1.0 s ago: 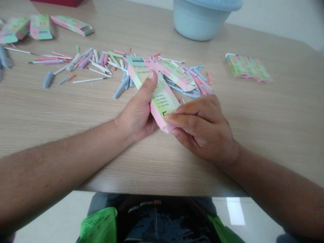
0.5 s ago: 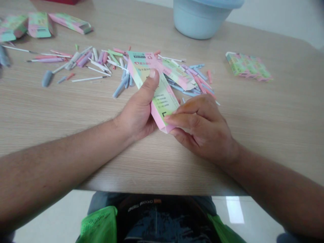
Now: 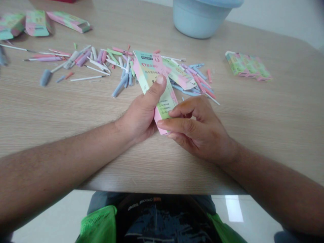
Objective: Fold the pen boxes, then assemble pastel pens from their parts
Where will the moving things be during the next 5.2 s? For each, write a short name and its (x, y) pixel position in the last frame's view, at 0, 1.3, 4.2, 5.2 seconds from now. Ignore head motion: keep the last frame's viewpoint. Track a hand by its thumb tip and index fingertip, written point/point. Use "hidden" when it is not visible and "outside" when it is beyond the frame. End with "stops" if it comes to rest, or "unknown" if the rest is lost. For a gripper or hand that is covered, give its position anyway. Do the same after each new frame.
pink and green pen box: (156, 89) (163, 95) (300, 53) (259, 73)
right hand: (168, 135)/(158, 127) (173, 134)/(167, 118) (293, 75)/(301, 75) (263, 81)/(270, 78)

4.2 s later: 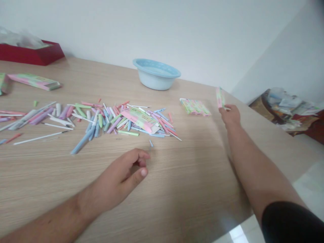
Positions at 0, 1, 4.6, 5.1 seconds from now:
pink and green pen box: (220, 99) (206, 108) hidden hidden
left hand: (148, 166)/(148, 162) (142, 177)/(142, 171) outside outside
right hand: (223, 111)/(227, 110) (211, 114)/(214, 112) unknown

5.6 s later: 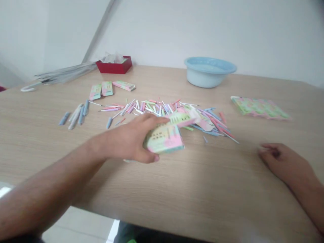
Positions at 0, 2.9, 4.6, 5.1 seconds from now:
pair of flat pink and green pen boxes: (167, 134) (182, 155) stops
pair of pink and green pen boxes: (101, 90) (139, 87) (159, 106) (159, 106)
pink and green pen box: (124, 86) (124, 86) (128, 81) (132, 77)
left hand: (155, 159)/(167, 119) (138, 80)/(139, 84) (137, 85)/(134, 80) unknown
right hand: (261, 148)/(263, 148) (256, 149)/(255, 152) unknown

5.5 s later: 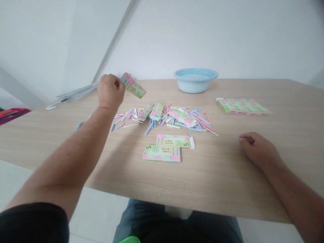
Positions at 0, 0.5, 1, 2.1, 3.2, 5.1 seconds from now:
pink and green pen box: (133, 86) (189, 112) (200, 125) (204, 104) (212, 100) (187, 130)
left hand: (120, 84)/(120, 87) (178, 114)/(177, 118) (193, 141)/(195, 139) (190, 141)/(192, 142) (188, 136)/(190, 138) (195, 127)/(199, 133)
right hand: (240, 139)/(240, 139) (192, 123)/(202, 101) (189, 131)/(191, 112) (214, 105)/(210, 100) (219, 109)/(216, 99) (194, 143)/(189, 147)

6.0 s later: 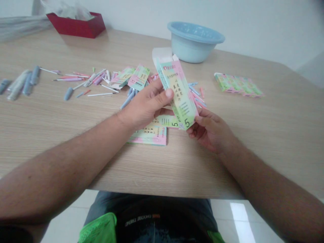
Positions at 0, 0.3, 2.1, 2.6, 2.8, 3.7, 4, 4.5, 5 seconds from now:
pink and green pen box: (178, 92) (177, 97) (177, 104) (185, 108) (191, 110) (208, 112) (217, 106) stops
left hand: (184, 88)/(181, 89) (191, 103)/(190, 104) (194, 115)/(183, 102) (193, 118)/(188, 111) (191, 116)/(188, 113) (177, 121)/(194, 117) (180, 118)/(185, 100) (187, 118)/(189, 108) (187, 119)/(188, 108)
right hand: (192, 116)/(190, 116) (188, 124)/(184, 126) (178, 137)/(187, 107) (191, 116)/(192, 120) (201, 113)/(193, 112) (205, 110)/(196, 102) (208, 111)/(203, 98) (207, 113)/(201, 98) (206, 115)/(203, 97)

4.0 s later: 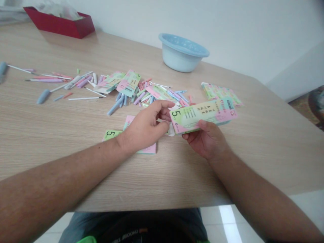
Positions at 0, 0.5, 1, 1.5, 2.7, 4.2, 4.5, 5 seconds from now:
pink and green pen box: (204, 115) (205, 115) (205, 116) (208, 116) (191, 117) (178, 123) (180, 125) (182, 116)
left hand: (169, 126)/(175, 108) (177, 126)/(178, 116) (177, 127)/(178, 116) (167, 129)/(176, 118) (185, 136)/(179, 112) (183, 126)/(178, 134) (185, 129)/(178, 135) (181, 113)/(177, 124)
right hand: (196, 120)/(192, 107) (195, 122)/(190, 107) (194, 124)/(191, 106) (192, 124)/(190, 108) (183, 124)/(180, 120) (184, 123)/(178, 131) (186, 121)/(180, 129) (187, 126)/(179, 131)

